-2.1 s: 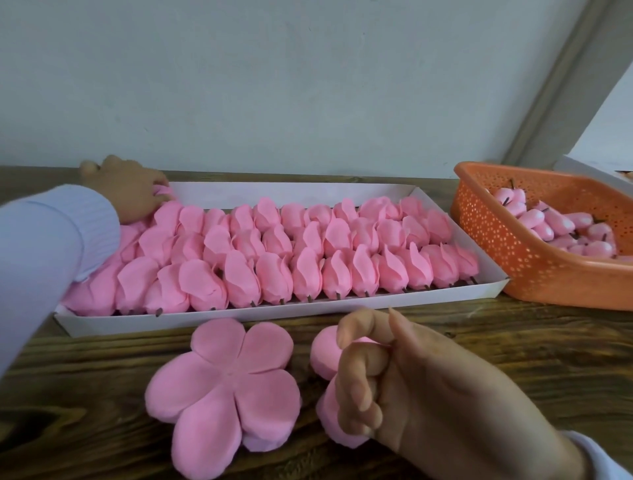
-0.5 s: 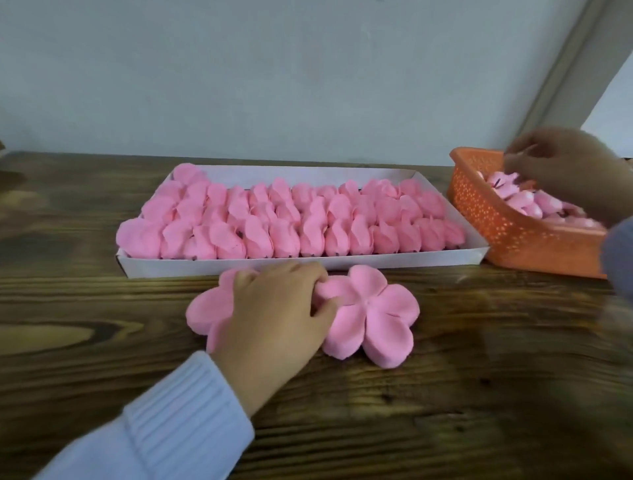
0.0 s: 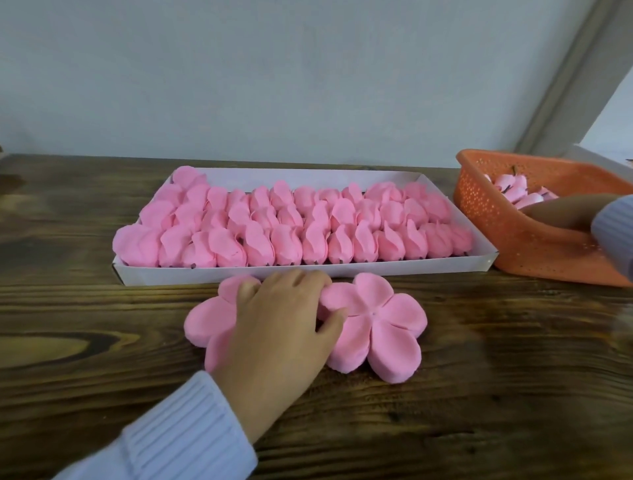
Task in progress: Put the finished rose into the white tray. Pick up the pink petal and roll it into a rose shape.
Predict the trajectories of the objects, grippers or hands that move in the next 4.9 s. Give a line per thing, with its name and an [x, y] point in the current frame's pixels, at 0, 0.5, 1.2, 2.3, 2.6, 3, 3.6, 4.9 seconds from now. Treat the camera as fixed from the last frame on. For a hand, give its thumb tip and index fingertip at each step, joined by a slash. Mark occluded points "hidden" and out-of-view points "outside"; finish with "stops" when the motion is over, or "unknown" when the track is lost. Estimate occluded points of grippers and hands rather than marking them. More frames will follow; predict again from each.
pink rosebud core with stem: hidden hidden [396, 263] [398, 265] [397, 265] [397, 264] [401, 259] [412, 284]
pink five-lobed petal sheet: [373, 315] [373, 315] [373, 315] [373, 315] [373, 315] [369, 313] [367, 310] [363, 294]

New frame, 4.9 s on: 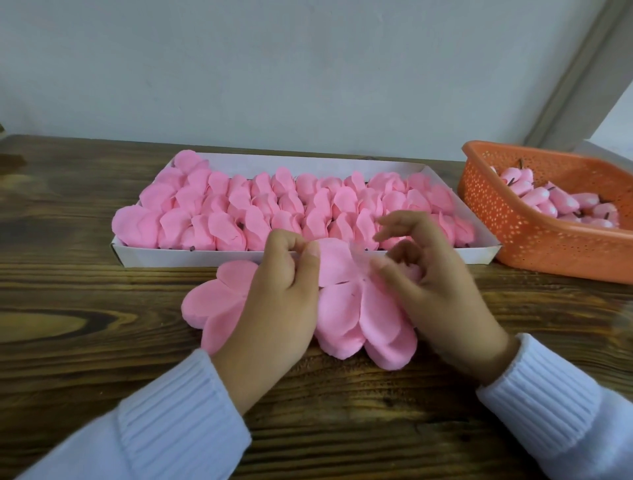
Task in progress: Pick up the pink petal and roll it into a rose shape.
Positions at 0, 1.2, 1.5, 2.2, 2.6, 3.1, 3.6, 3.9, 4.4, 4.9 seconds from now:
pink rosebud core with stem: [411, 271] [385, 272] [378, 266] [371, 264] [367, 268] [359, 275] [341, 276] [339, 271] [343, 274] [330, 263]
pink five-lobed petal sheet: [362, 280] [335, 268] [340, 274] [343, 268] [339, 271] [342, 276] [358, 294] [364, 287] [366, 289] [358, 279]
left hand: [312, 241]/[314, 254] [276, 234]/[292, 243] [322, 235]/[328, 239] [316, 241]/[345, 243] [307, 250]/[327, 248] [331, 242]/[352, 256] [375, 281]/[388, 266] [377, 274]/[383, 311] [382, 282]/[387, 312] [384, 268]/[393, 261]
right hand: [367, 256]/[375, 225] [363, 276]/[358, 256] [362, 280]/[363, 250] [370, 276]/[362, 250] [364, 279]/[357, 251] [357, 285]/[357, 258] [362, 284]/[352, 259] [385, 246]/[380, 226] [387, 250]/[389, 253] [382, 268]/[377, 230]

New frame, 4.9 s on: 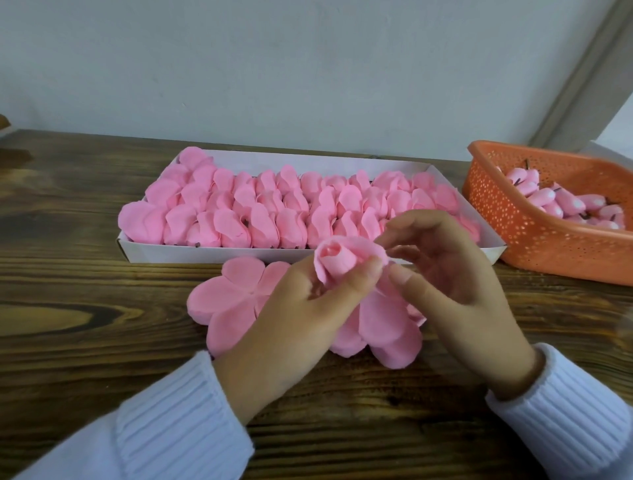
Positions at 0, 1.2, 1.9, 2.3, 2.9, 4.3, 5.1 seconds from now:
pink rosebud core with stem: [336, 260] [318, 278] [327, 285] [339, 297] [316, 283] [344, 292] [300, 269]
pink five-lobed petal sheet: [364, 277] [350, 276] [357, 279] [363, 281] [339, 274] [361, 289] [327, 266]
left hand: [391, 266]/[400, 260] [382, 262]/[397, 232] [393, 268]/[389, 232] [409, 285]/[419, 279] [396, 271]/[390, 288] [427, 308]/[436, 301] [381, 262]/[392, 272]
right hand: [388, 267]/[384, 228] [386, 259]/[371, 233] [381, 261]/[383, 265] [384, 262]/[381, 258] [344, 314]/[360, 228] [383, 272]/[394, 268] [393, 279]/[388, 244]

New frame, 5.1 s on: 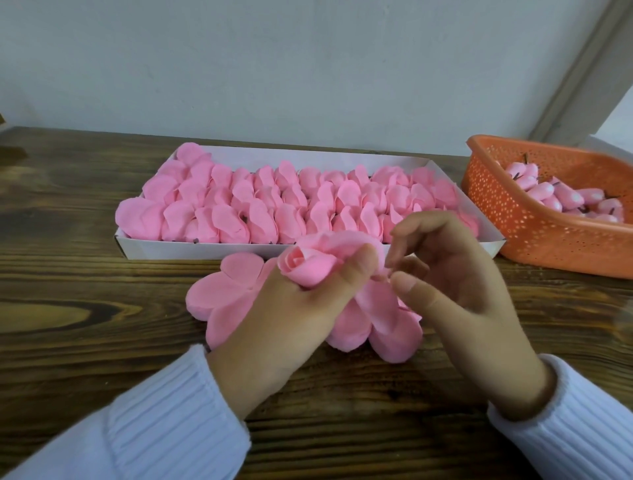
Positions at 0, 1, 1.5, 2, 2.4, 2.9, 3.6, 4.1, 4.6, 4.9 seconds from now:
pink rosebud core with stem: [299, 263] [326, 290] [323, 285] [331, 293] [339, 293] [294, 260] [334, 284] [357, 306] [352, 306] [341, 281]
pink five-lobed petal sheet: [326, 260] [357, 291] [343, 277] [349, 282] [349, 288] [319, 258] [350, 281] [364, 295] [360, 303] [345, 285]
left hand: [381, 255]/[391, 266] [428, 315]/[447, 308] [412, 277]/[412, 247] [410, 295]/[415, 298] [415, 319]/[415, 302] [384, 253]/[393, 230] [422, 286]/[420, 296] [427, 346]/[428, 329] [399, 345]/[402, 277] [416, 297]/[397, 309]
right hand: [392, 273]/[387, 238] [362, 297]/[329, 277] [381, 263]/[382, 237] [381, 264]/[385, 260] [376, 275]/[368, 268] [374, 252]/[361, 250] [397, 262]/[413, 244] [408, 266]/[405, 248] [371, 303]/[329, 295] [394, 254]/[362, 230]

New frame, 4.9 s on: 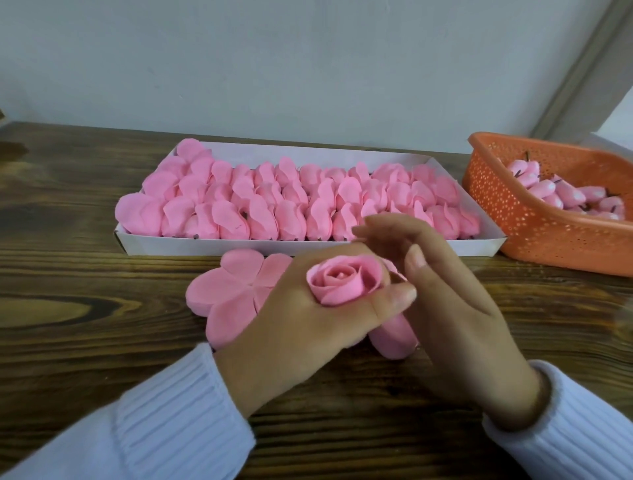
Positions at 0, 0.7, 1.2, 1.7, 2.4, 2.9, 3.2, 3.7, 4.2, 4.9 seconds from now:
pink rosebud core with stem: [341, 276] [333, 270] [325, 275] [316, 267] [310, 264] [270, 236] [216, 224] [233, 235] [236, 237] [238, 238]
pink five-lobed petal sheet: [345, 280] [342, 272] [338, 276] [326, 271] [318, 267] [277, 238] [216, 222] [233, 234] [236, 236] [239, 236]
left hand: [416, 292]/[397, 304] [410, 283]/[407, 272] [411, 287]/[410, 286] [401, 280]/[398, 295] [399, 276]/[388, 307] [344, 197]/[356, 259] [202, 153]/[222, 188] [226, 168]/[233, 207] stops
right hand: [394, 249]/[363, 225] [358, 279]/[323, 261] [357, 282]/[312, 269] [355, 300]/[329, 298] [349, 310]/[319, 288] [347, 296]/[323, 281] [304, 303]/[300, 302] [293, 312]/[296, 323] [294, 310]/[293, 321] [307, 303]/[305, 311]

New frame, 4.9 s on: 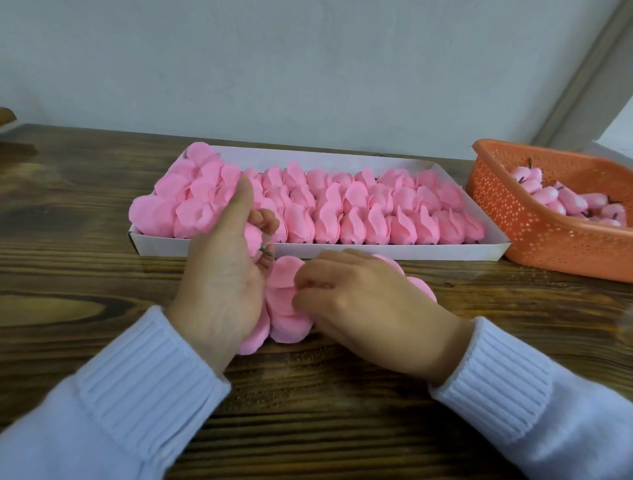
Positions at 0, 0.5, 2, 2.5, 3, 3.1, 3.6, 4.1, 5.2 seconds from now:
pink rosebud core with stem: [251, 240] [276, 242] [309, 261] [296, 251] [285, 249] [286, 247] [299, 258] [308, 258] [324, 264]
pink five-lobed petal sheet: [252, 239] [277, 242] [311, 262] [301, 252] [290, 251] [291, 249] [302, 259] [313, 257] [332, 268]
pink five-lobed petal sheet: [275, 291] [375, 251] [363, 281] [355, 276] [350, 277] [349, 276] [355, 272] [351, 275] [364, 308]
left hand: [244, 175]/[249, 210] [277, 180]/[284, 234] [358, 238]/[354, 266] [359, 218]/[396, 208] [325, 209]/[376, 199] [325, 216]/[369, 202] [343, 224]/[369, 202] [361, 228]/[302, 157] [393, 286]/[414, 253]
right hand: [317, 304]/[315, 312] [403, 211]/[392, 203] [359, 270]/[383, 275] [351, 273]/[353, 274] [353, 272]/[345, 280] [356, 267]/[349, 283] [357, 267]/[339, 272] [326, 293]/[320, 248] [344, 295]/[321, 286]

